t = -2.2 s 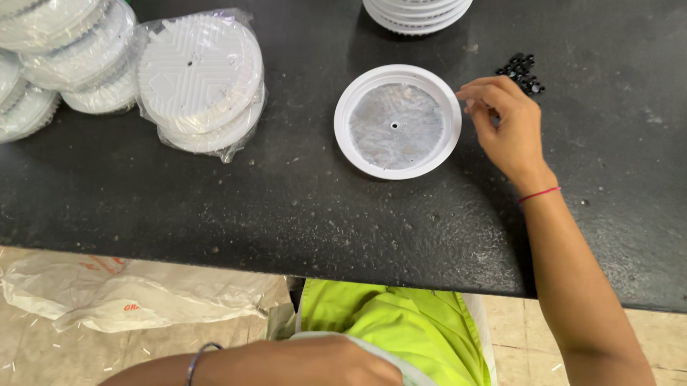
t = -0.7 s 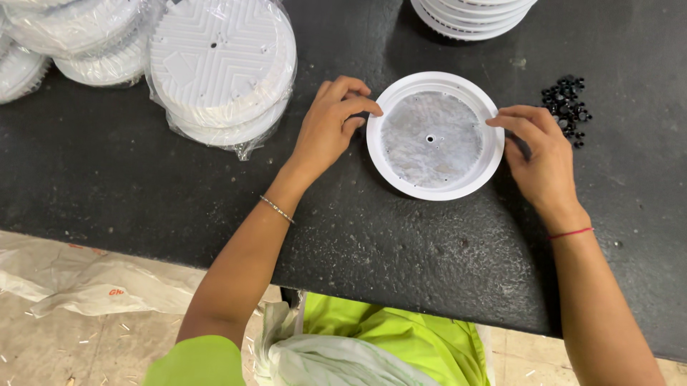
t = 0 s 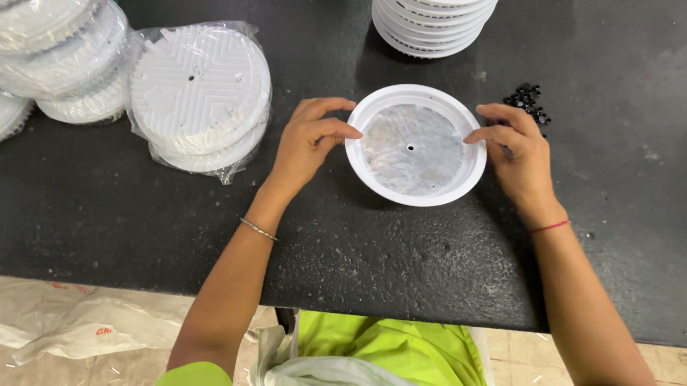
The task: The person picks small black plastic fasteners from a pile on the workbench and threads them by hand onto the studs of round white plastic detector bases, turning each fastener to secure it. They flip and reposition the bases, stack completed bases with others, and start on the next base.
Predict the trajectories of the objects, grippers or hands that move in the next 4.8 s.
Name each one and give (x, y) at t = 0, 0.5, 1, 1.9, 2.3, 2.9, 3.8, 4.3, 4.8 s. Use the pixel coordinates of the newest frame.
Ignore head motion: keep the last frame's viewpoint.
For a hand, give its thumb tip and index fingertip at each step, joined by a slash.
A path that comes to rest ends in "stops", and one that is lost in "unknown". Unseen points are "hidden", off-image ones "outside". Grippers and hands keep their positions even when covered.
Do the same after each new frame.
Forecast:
round white plastic detector base: (414, 146) (414, 131) (406, 151) (395, 178) stops
small black plastic fastener: hidden hidden hidden (490, 121) (478, 125) (399, 169) stops
left hand: (343, 139)/(356, 133) (349, 136)/(351, 100) (359, 144)/(355, 123) (357, 148)/(360, 132) (359, 145)/(359, 130) stops
right hand: (484, 145)/(471, 137) (481, 137)/(472, 129) (477, 142)/(471, 136) (494, 131)/(502, 121) (476, 134)/(481, 124) (404, 178)/(399, 161) (404, 178)/(398, 162) (408, 179)/(402, 162) (417, 188)/(399, 174)

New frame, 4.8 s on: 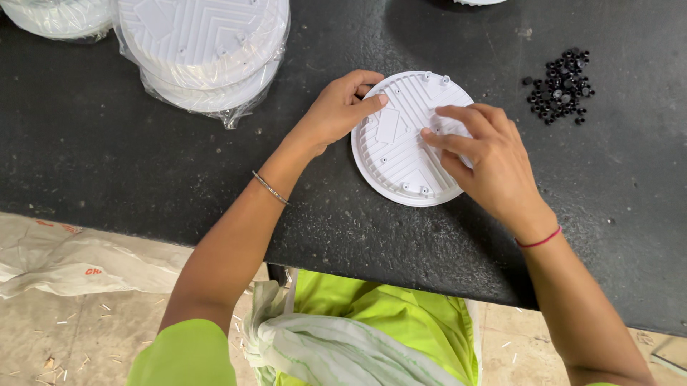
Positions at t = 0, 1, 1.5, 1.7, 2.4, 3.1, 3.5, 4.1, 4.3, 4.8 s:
round white plastic detector base: (418, 138) (427, 129) outside outside outside stops
round white plastic detector base: (202, 28) (202, 28) (202, 28) (202, 28) (202, 28) outside outside (452, 76) (450, 72) (422, 65)
clear plastic wrapper bag: (202, 28) (202, 28) (202, 28) (202, 28) (202, 28) outside outside (450, 72) (448, 68) (419, 60)
left hand: (386, 99)/(385, 83) (390, 102)/(390, 59) outside outside outside outside outside (363, 63)/(374, 12) (373, 75)/(378, 12) (374, 88)/(367, 5)
right hand: (444, 155)/(427, 138) (505, 139)/(496, 116) outside outside outside (267, 0)/outside (358, 56)/outside (509, 83)/(475, 79) (508, 86)/(473, 82) (486, 96)/(453, 89)

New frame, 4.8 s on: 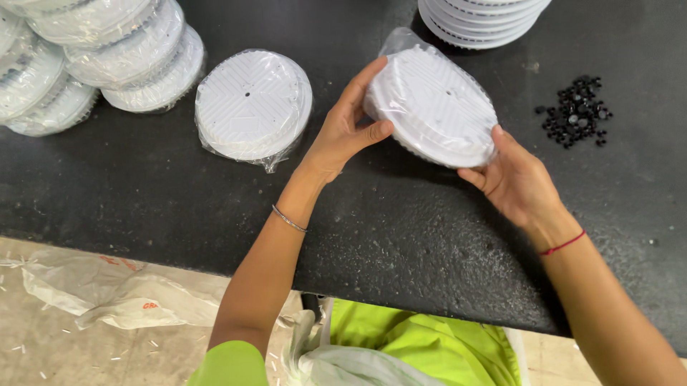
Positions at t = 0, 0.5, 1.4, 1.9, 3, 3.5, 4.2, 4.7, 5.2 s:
round white plastic detector base: (435, 105) (438, 97) (453, 114) (455, 113) (462, 97) (451, 99) (419, 131) (421, 142) (416, 139)
clear plastic wrapper bag: (432, 101) (438, 96) (453, 108) (457, 108) (460, 96) (451, 96) (414, 129) (438, 140) (436, 137)
left hand: (392, 129)/(382, 62) (390, 125)/(380, 78) (487, 153)/(491, 118) (488, 110)/(481, 108) (481, 127)/(512, 104) (485, 116)/(491, 113) (451, 96)/(448, 95) (462, 112)/(458, 113) (452, 104)/(447, 101)
right hand: (498, 127)/(468, 122) (489, 144)/(497, 94) (494, 145)/(502, 126) (507, 134)/(516, 132) (489, 140)/(514, 100) (480, 142)/(500, 116) (476, 153)/(484, 128) (533, 118)/(536, 120) (465, 170)/(478, 148)

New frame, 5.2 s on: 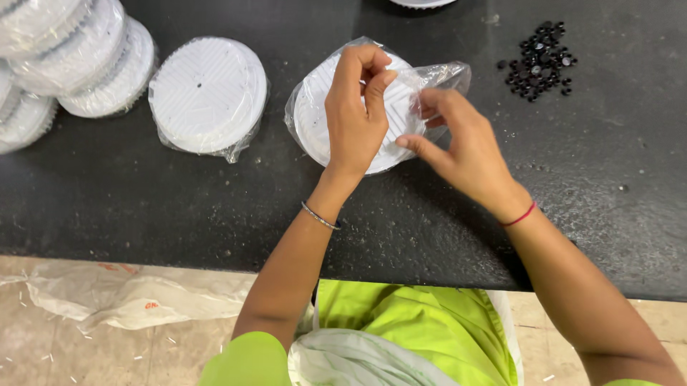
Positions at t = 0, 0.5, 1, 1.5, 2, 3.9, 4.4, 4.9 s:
round white plastic detector base: (360, 109) (358, 116) (384, 99) (388, 101) (391, 103) (419, 85) (427, 77) (434, 70)
clear plastic wrapper bag: (381, 105) (377, 110) (413, 93) (418, 105) (417, 107) (257, 181) (103, 373) (142, 347)
left hand: (388, 68)/(382, 65) (382, 62)/(367, 60) (332, 49)/(310, 32) (317, 57)/(307, 52) (325, 59)/(326, 92) (235, 176)/(237, 171) (102, 331)/(83, 354) (199, 258)/(165, 287)
right hand: (413, 135)/(423, 111) (410, 173)/(405, 158) (474, 126)/(462, 132) (479, 104)/(469, 95) (463, 104)/(461, 99) (489, 83)/(483, 87) unknown

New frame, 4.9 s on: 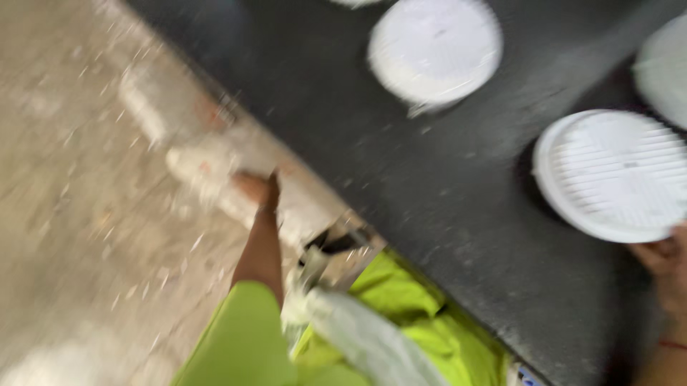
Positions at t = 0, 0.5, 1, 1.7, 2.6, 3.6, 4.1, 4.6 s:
round white plastic detector base: (616, 175) (596, 178) (601, 177) (606, 177) (603, 178) (612, 180) stops
clear plastic wrapper bag: (199, 199) (231, 202) hidden hidden hidden hidden hidden hidden
left hand: (278, 163)/(235, 164) (291, 165)/(254, 186) (300, 144)/(274, 130) (310, 168)/(310, 178) (262, 154)/(222, 151) (441, 201)/(410, 145) (515, 246)/(495, 197) (546, 157)/(531, 119)
right hand: (672, 226)/(665, 220) (662, 224)/(650, 223) (667, 224)/(655, 224) (676, 223)/(665, 224) (671, 232)/(655, 231) outside outside outside

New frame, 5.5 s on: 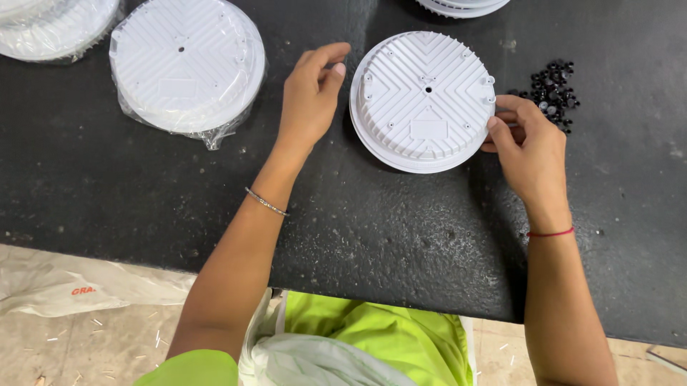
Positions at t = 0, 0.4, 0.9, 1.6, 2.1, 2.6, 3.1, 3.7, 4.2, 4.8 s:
round white plastic detector base: (423, 102) (417, 105) (394, 117) stops
small black plastic fastener: (512, 93) (512, 93) (512, 93) (509, 97) (438, 82) (397, 104) stops
left hand: (339, 68)/(343, 47) (341, 91)/(357, 70) (329, 76)/(328, 60) (333, 78)/(330, 65) (332, 73)/(328, 66) (331, 71)/(326, 65) (332, 73)/(325, 67) (328, 71)/(322, 66) (331, 72)/(325, 64) (331, 76)/(328, 70)
right hand: (494, 118)/(495, 99) (486, 126)/(489, 106) (530, 112)/(528, 97) (511, 101)/(518, 91) (450, 90)/(445, 75) (409, 107)/(398, 93) (406, 111)/(394, 96) (415, 108)/(401, 96) (430, 115)/(405, 107) (447, 122)/(411, 97)

